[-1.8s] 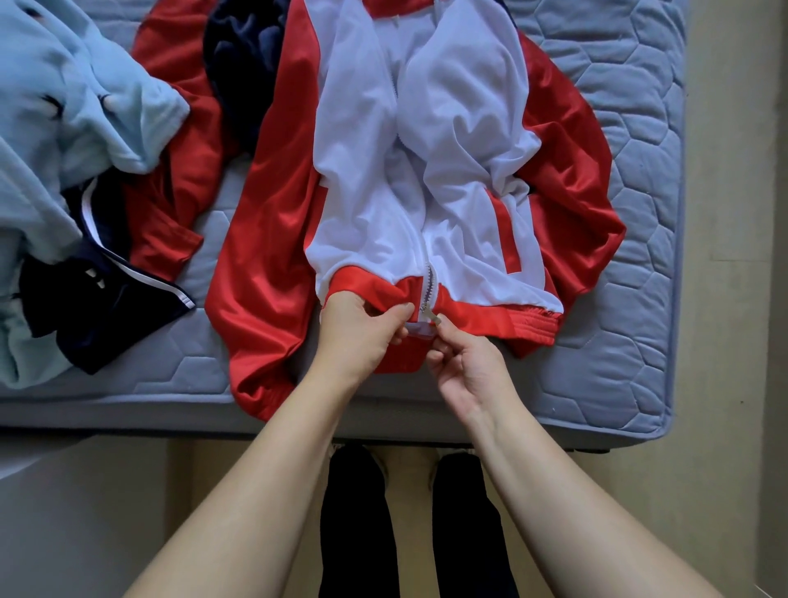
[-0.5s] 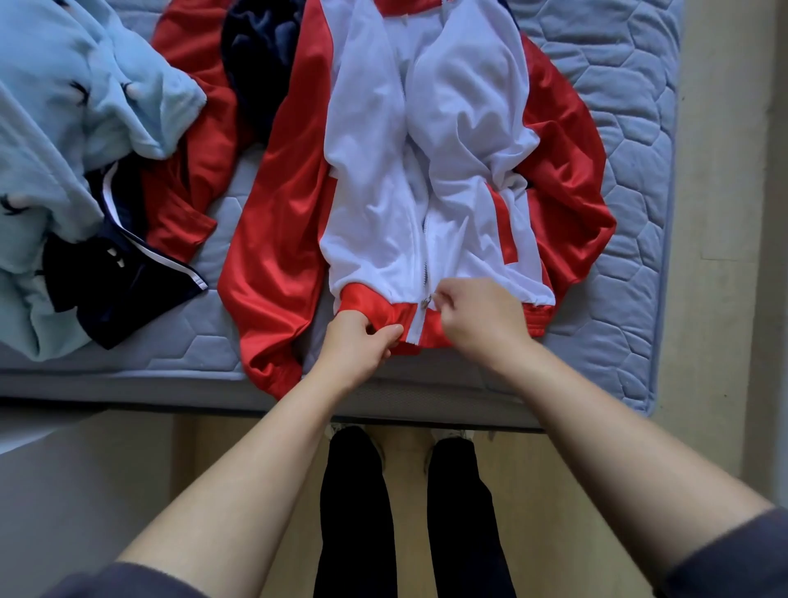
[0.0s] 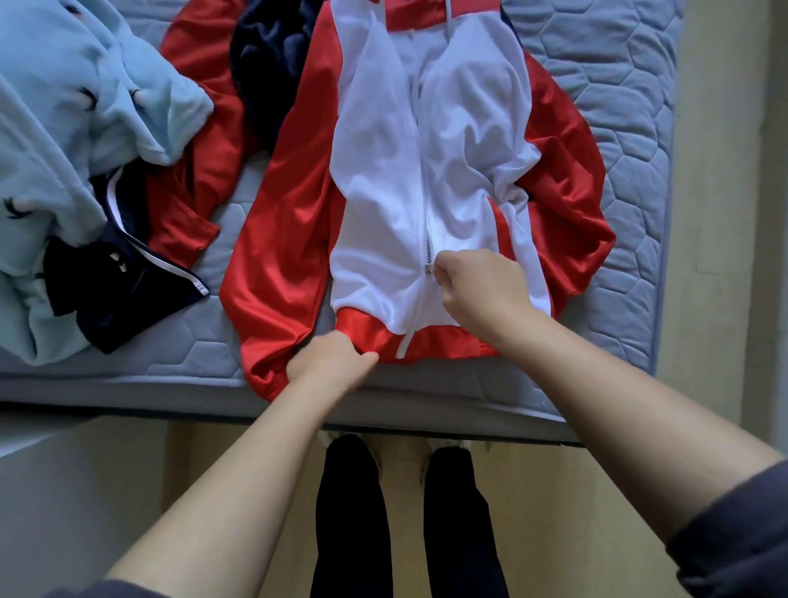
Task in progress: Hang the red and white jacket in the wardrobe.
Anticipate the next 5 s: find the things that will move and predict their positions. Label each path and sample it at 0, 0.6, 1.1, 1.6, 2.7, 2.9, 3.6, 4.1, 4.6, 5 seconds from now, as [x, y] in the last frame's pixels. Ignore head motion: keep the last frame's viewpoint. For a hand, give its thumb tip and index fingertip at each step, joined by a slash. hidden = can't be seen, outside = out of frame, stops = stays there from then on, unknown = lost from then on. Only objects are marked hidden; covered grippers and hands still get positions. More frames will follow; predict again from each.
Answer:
red and white jacket: [421, 191] [418, 199] [419, 190] [431, 194] [467, 187] [466, 172] hidden hidden hidden hidden
left hand: [371, 347]/[353, 365] [366, 368]/[360, 362] [399, 267]/[393, 272] [414, 213]/[409, 222] [428, 43]/outside unknown
right hand: [446, 264]/[441, 269] [453, 194]/[453, 206] [456, 160]/[450, 176] [477, 130]/[470, 146] [571, 166]/[535, 163] outside/[596, 62] unknown

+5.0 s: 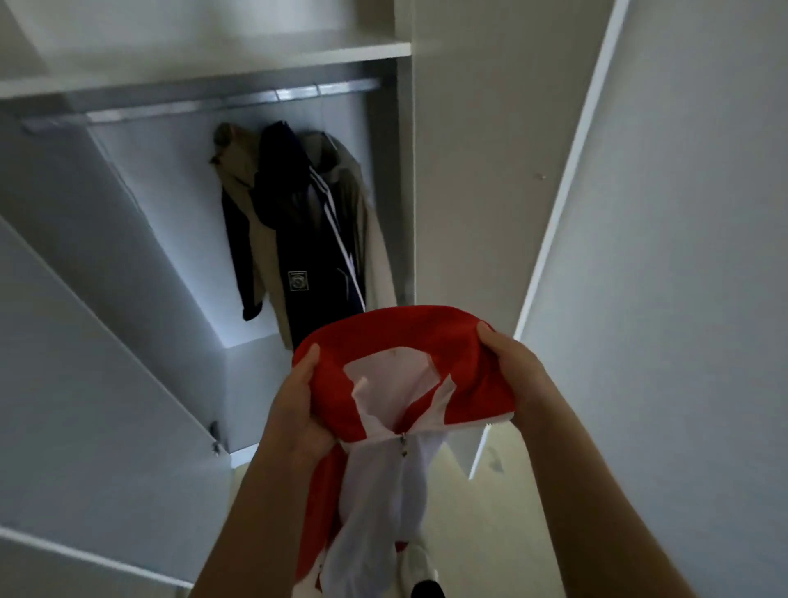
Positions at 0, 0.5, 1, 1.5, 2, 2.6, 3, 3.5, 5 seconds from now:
red and white jacket: [392, 425] [258, 334] [158, 310] [126, 304] [141, 294] [207, 298] [263, 326] [280, 336] [242, 319]
white wire hanger: hidden [120, 181] [120, 181] [111, 182] [114, 158] [239, 186] [303, 229] [319, 184] [256, 265]
left hand: [324, 346]/[341, 351] [173, 292]/[197, 293] [119, 262]/[146, 271] [85, 257]/[109, 264] [99, 244]/[120, 252] [196, 222]/[206, 232] [225, 239]/[234, 252] [250, 231]/[257, 246] [163, 188]/[173, 211]
right hand: [472, 324]/[459, 339] [278, 258]/[277, 266] [158, 215]/[165, 217] [145, 207]/[132, 209] [164, 191]/[150, 193] [276, 243]/[275, 253] [310, 253]/[319, 267] [359, 182]/[346, 208] [278, 274]/[287, 298]

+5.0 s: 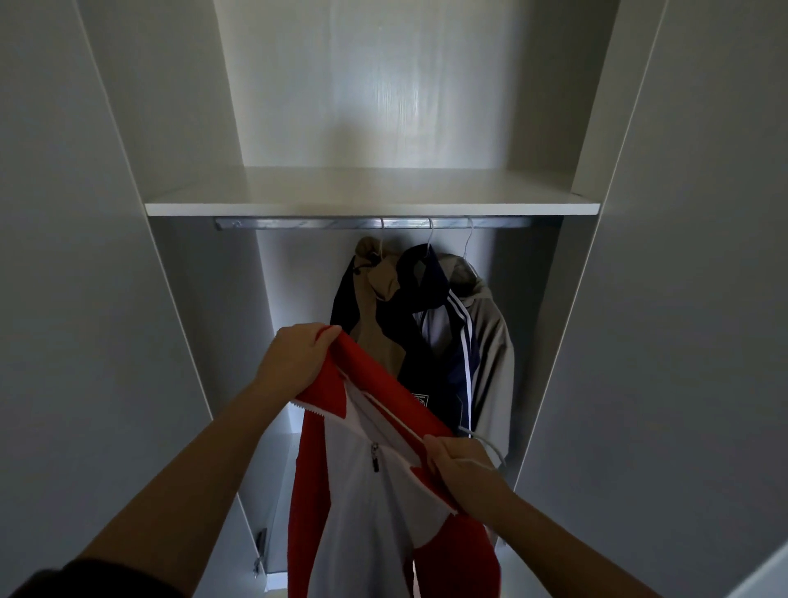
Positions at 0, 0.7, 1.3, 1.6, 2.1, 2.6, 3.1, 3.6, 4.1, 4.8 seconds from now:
red and white jacket: [379, 493] [442, 502] [426, 465] [424, 467] [420, 439] [384, 406] [349, 356] [345, 315] [347, 322] [352, 325]
white wire hanger: [412, 432] [442, 383] [461, 348] [467, 361] [439, 327] [376, 314] [344, 296] [342, 251] [340, 263] [342, 259]
left hand: [334, 321]/[333, 343] [377, 355]/[365, 386] [380, 353]/[378, 350] [386, 369]/[386, 357] [363, 335]/[363, 337] [326, 327]/[330, 322] [314, 301]/[314, 298] [312, 258]/[310, 251] [315, 271]/[313, 271] [336, 314]/[336, 315]
right hand: [425, 437]/[435, 476] [435, 389]/[430, 407] [507, 386]/[496, 382] [494, 381]/[501, 391] [510, 388]/[495, 380] [415, 341]/[409, 349] [366, 318]/[365, 326] [359, 273]/[357, 279] [356, 278]/[358, 286] [361, 284]/[359, 276]

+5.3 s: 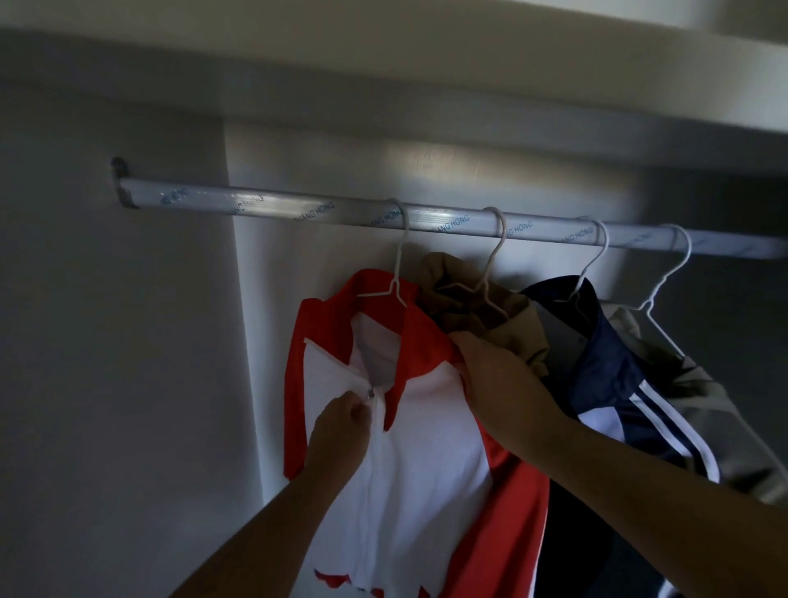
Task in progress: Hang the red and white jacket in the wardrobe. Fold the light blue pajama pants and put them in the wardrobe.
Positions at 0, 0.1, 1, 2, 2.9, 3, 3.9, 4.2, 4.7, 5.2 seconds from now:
red and white jacket: [412, 450] [408, 458] [390, 482] [391, 457] [378, 482] [381, 485] [383, 486] [372, 471] [370, 456] [370, 456]
left hand: [365, 398]/[368, 414] [352, 410]/[356, 427] [294, 438]/[304, 452] [328, 314]/[326, 320] [399, 325]/[387, 320] [404, 331]/[387, 320] [408, 331]/[386, 313] [366, 340]/[360, 345] [438, 569]/[414, 480] unknown
right hand: [452, 365]/[441, 336] [462, 390]/[440, 342] [317, 414]/[320, 412] [422, 343]/[428, 308] [427, 422]/[407, 439] [427, 434]/[402, 467] [459, 429]/[478, 421] [444, 449]/[456, 484] outside/[564, 589] unknown

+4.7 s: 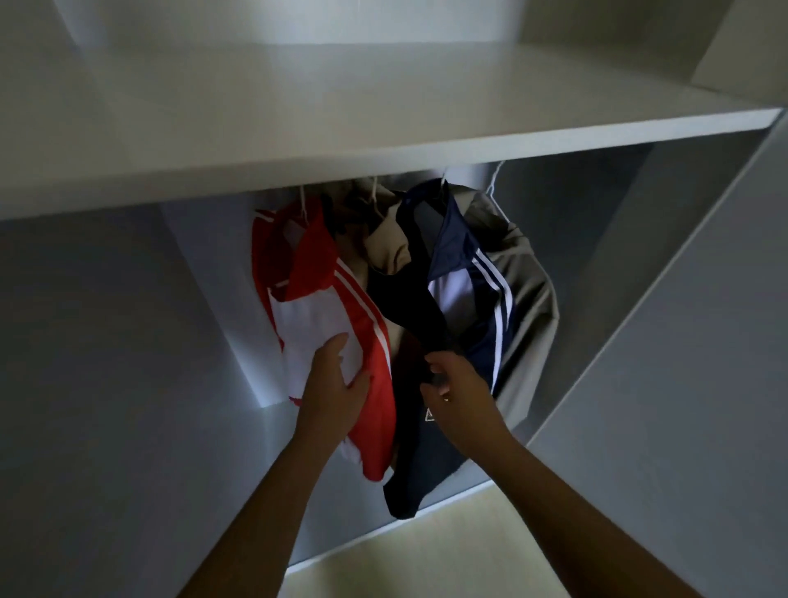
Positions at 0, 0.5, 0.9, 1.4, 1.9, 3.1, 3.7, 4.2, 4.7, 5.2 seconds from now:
left hand: [367, 366]/[348, 332] outside unknown
right hand: [424, 385]/[425, 357] outside unknown

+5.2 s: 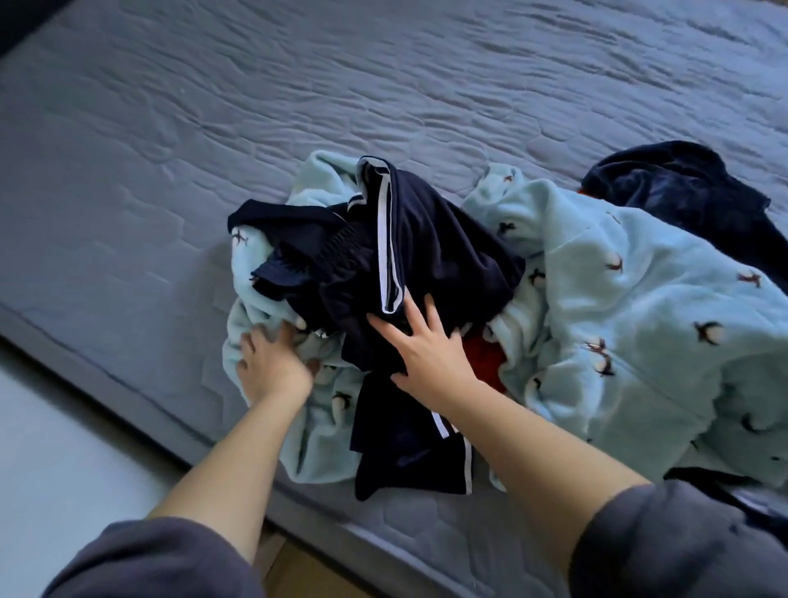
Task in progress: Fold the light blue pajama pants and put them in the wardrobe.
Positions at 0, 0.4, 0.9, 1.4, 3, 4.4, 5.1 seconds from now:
light blue pajama pants: [302, 382] [269, 327] hidden hidden [609, 409] outside hidden
navy track pants with white stripes: [388, 265] [392, 266] [458, 201] stops
left hand: [311, 355]/[284, 323] [222, 292]/[251, 282] unknown
right hand: [394, 374]/[371, 309] [394, 367]/[387, 302] [571, 421]/[483, 68] unknown

